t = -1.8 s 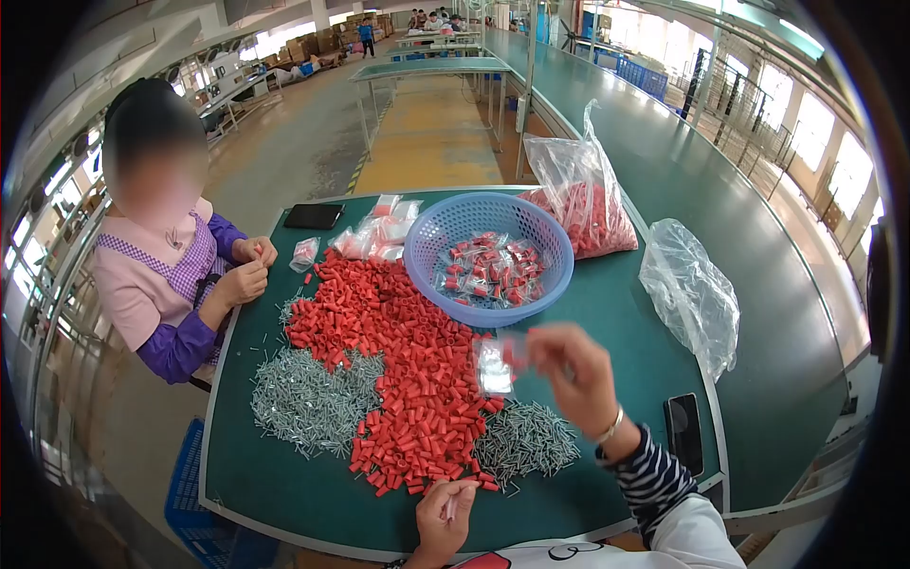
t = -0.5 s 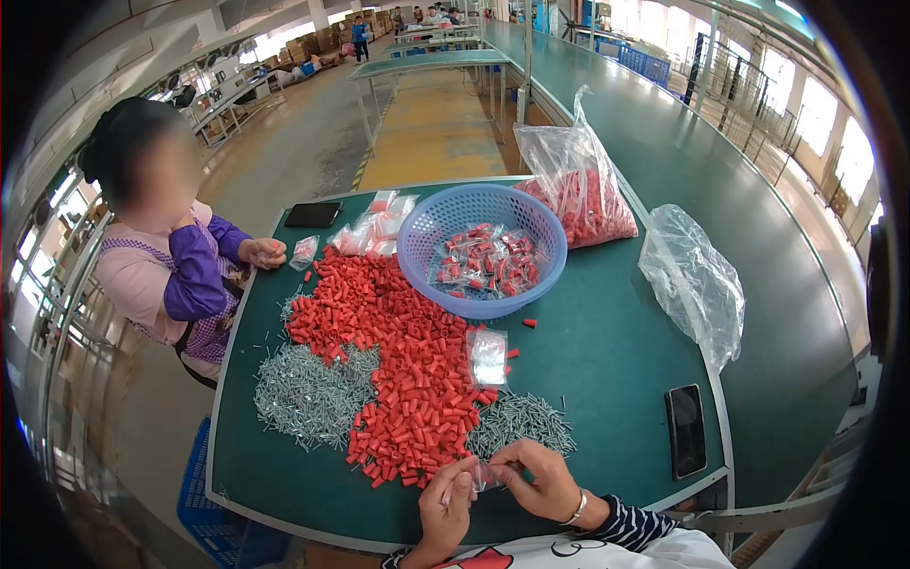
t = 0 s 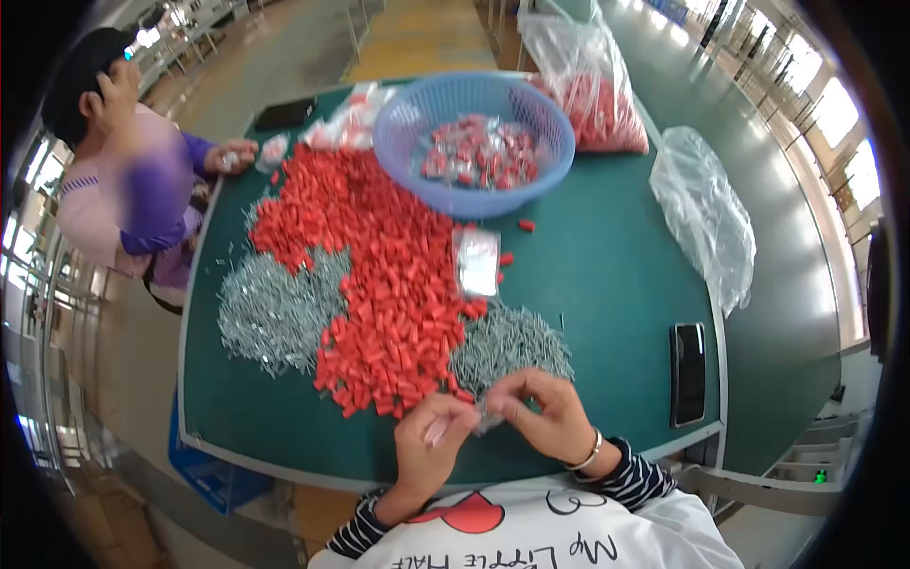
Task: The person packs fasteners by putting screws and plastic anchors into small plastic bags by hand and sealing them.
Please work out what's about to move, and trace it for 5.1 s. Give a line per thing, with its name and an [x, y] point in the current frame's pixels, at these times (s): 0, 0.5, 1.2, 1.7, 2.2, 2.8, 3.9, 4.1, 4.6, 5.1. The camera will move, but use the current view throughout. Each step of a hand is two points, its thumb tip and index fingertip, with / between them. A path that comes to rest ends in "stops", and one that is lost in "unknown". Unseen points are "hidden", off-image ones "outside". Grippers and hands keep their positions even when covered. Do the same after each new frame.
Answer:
small clear zip bag: [485, 415] [482, 406] [476, 420] [482, 413] [481, 416] [484, 422] [489, 445] [492, 447] [484, 443] [478, 439]
folded clear bags with red strip: [435, 430] [431, 424] [456, 451] [450, 438] [448, 436] [457, 447] [474, 464] [478, 465] [466, 451] [460, 448]
left hand: [474, 416]/[467, 411] [469, 409]/[465, 399] [473, 426]/[463, 433] [479, 421]/[476, 411] [474, 416]/[471, 412] [484, 426]/[478, 420] [497, 451]/[493, 418] [502, 452]/[499, 422] [501, 448]/[492, 420] [498, 444]/[485, 415]
right hand: [493, 399]/[493, 387] [491, 404]/[493, 392] [488, 425]/[489, 417] [491, 425]/[495, 416] [490, 429]/[491, 419] [499, 441]/[490, 425] [515, 453]/[496, 441] [518, 455]/[496, 442] [523, 377]/[523, 363] [515, 371]/[517, 364]

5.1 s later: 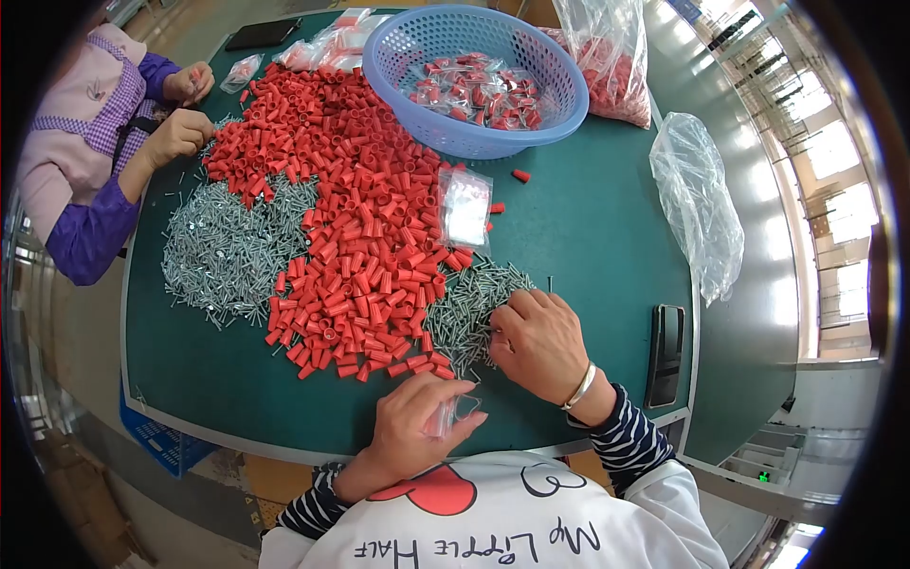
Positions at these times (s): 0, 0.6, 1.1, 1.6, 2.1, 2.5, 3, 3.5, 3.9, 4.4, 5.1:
small clear zip bag: [458, 413] [453, 407] [449, 409] [444, 405] [443, 404] [443, 410] [435, 396] [435, 396] [439, 396] [435, 399] [449, 391]
folded clear bags with red strip: [437, 421] [432, 417] [428, 419] [425, 416] [424, 416] [427, 420] [416, 411] [419, 409] [421, 410] [415, 410] [405, 416]
pinch of silver screws: hidden [543, 339] [503, 347] [487, 365] [453, 397] hidden hidden hidden hidden hidden hidden
few red plastic anchors: hidden hidden hidden hidden hidden [436, 287] [447, 299] [444, 385] [446, 394] [437, 397] hidden
left hand: [479, 418]/[467, 385] [472, 411]/[460, 383] [469, 410]/[457, 382] [469, 408]/[454, 378] [466, 405]/[450, 376] [465, 412]/[450, 383] [456, 399]/[437, 371] [455, 397]/[441, 368] [460, 399]/[444, 371] [465, 410]/[429, 391] [448, 396]/[436, 388]
right hand: [500, 336]/[503, 328] [516, 337]/[515, 325] [490, 342]/[495, 335] [490, 369]/[487, 365] [468, 400]/[460, 387] [440, 310]/[435, 279] [445, 310]/[435, 290] [471, 406]/[446, 386] [469, 411]/[448, 381] [462, 407]/[448, 387] [463, 396]/[458, 382]

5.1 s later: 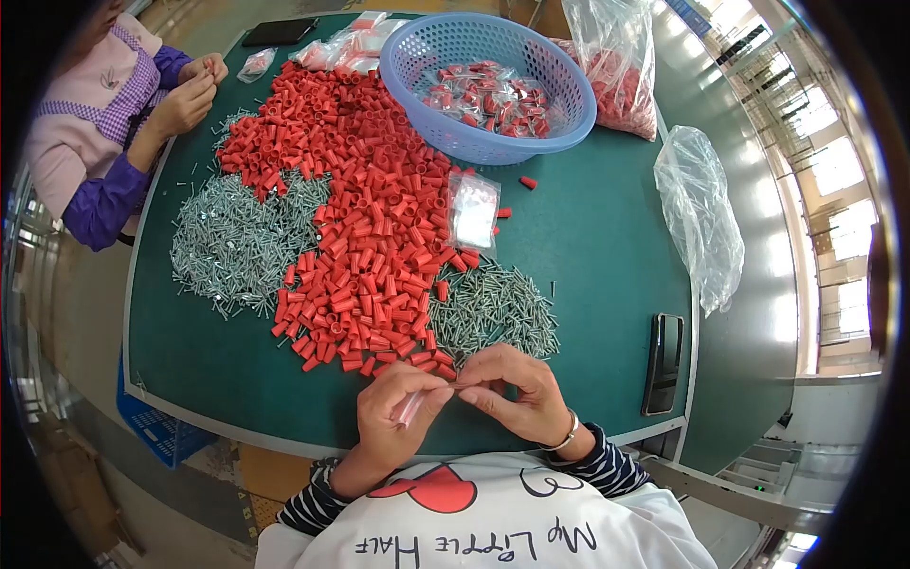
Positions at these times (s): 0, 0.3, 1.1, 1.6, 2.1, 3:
small clear zip bag: [452, 387] [455, 385] [470, 391] hidden hidden hidden
folded clear bags with red strip: [408, 410] [410, 410] [432, 418] hidden hidden hidden
left hand: [451, 392]/[440, 383] [447, 391]/[438, 384] [453, 399]/[451, 393] [425, 373]/[429, 351] [424, 387]/[441, 363] [417, 427]/[438, 392]
right hand: [466, 393]/[461, 378] [468, 384]/[470, 377] [480, 384]/[482, 381] [545, 205]/[538, 185] [425, 401]/[415, 379] [424, 425]/[421, 397]

